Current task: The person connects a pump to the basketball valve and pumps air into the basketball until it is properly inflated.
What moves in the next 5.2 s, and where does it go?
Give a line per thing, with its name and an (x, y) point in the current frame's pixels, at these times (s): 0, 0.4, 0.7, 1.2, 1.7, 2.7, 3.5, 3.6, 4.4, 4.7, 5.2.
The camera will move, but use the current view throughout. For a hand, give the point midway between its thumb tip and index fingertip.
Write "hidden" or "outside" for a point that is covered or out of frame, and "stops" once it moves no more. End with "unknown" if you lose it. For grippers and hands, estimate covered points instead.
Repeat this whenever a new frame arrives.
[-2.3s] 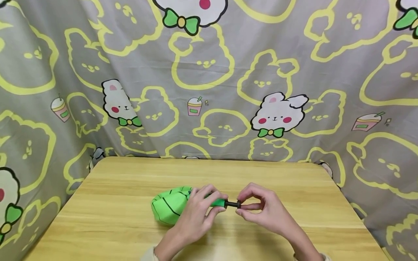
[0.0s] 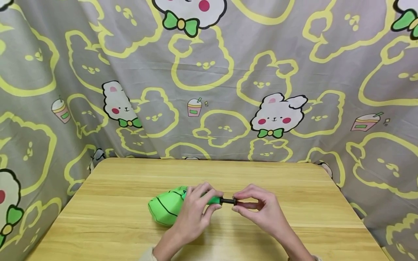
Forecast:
green and black hand pump: (216, 200) (217, 200) (218, 200) (216, 197) (210, 192) (208, 192) (214, 199) (215, 199) (216, 200) (215, 200) (213, 195)
left hand: (225, 203) (225, 203) (225, 203) (222, 199) (217, 194) (213, 195) (219, 202) (220, 203) (222, 203) (221, 202) (218, 199)
right hand: (235, 206) (232, 205) (231, 206) (241, 203) (256, 200) (251, 198) (231, 203) (230, 203) (231, 205) (236, 206) (255, 202)

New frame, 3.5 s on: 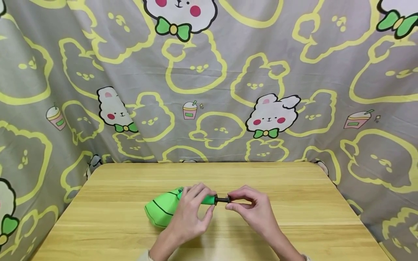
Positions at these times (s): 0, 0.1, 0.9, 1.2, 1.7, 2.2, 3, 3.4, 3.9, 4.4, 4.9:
right hand: (228, 203) (226, 204) (227, 205) (232, 207) (250, 202) (255, 201) (229, 206) (227, 204) (236, 204) (253, 200) (250, 198)

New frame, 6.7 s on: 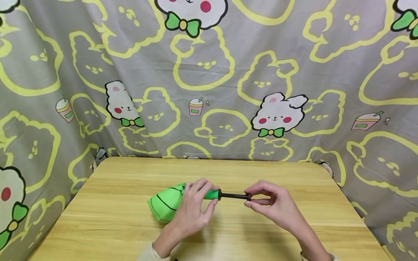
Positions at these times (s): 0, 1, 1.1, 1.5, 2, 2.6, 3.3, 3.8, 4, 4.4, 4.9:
green and black hand pump: (215, 194) (215, 195) (216, 197) (219, 200) (220, 201) (220, 199) (215, 194) (217, 197) (217, 198) (218, 200) (219, 201)
left hand: (219, 198) (220, 198) (221, 199) (224, 203) (226, 204) (225, 202) (219, 197) (221, 200) (222, 201) (224, 204) (225, 205)
right hand: (247, 201) (250, 201) (247, 202) (238, 205) (233, 206) (243, 205) (262, 202) (257, 202) (251, 203) (239, 206) (232, 205)

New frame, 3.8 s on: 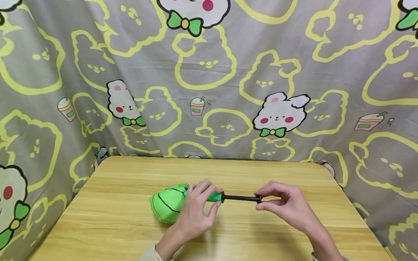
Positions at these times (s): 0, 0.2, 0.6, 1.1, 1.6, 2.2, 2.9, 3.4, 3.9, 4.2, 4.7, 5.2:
right hand: (259, 203) (252, 204) (241, 206) (234, 206) (238, 206) (257, 203) (259, 202) (244, 205) (234, 207) (236, 206) (249, 205) (265, 201)

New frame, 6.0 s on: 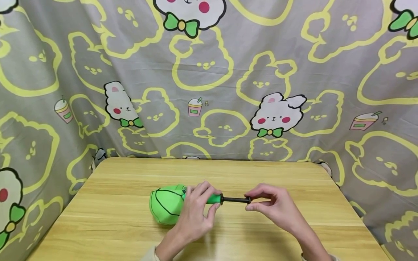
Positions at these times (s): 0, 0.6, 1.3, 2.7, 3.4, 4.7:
right hand: (247, 203) (233, 206) (236, 206) (259, 202) (237, 205) (243, 203)

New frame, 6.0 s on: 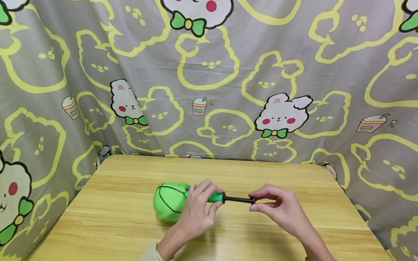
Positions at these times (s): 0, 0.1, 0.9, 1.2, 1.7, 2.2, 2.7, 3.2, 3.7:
right hand: (252, 204) (247, 205) (235, 208) (240, 208) (252, 206) (267, 205) (260, 206) (246, 207) (236, 208)

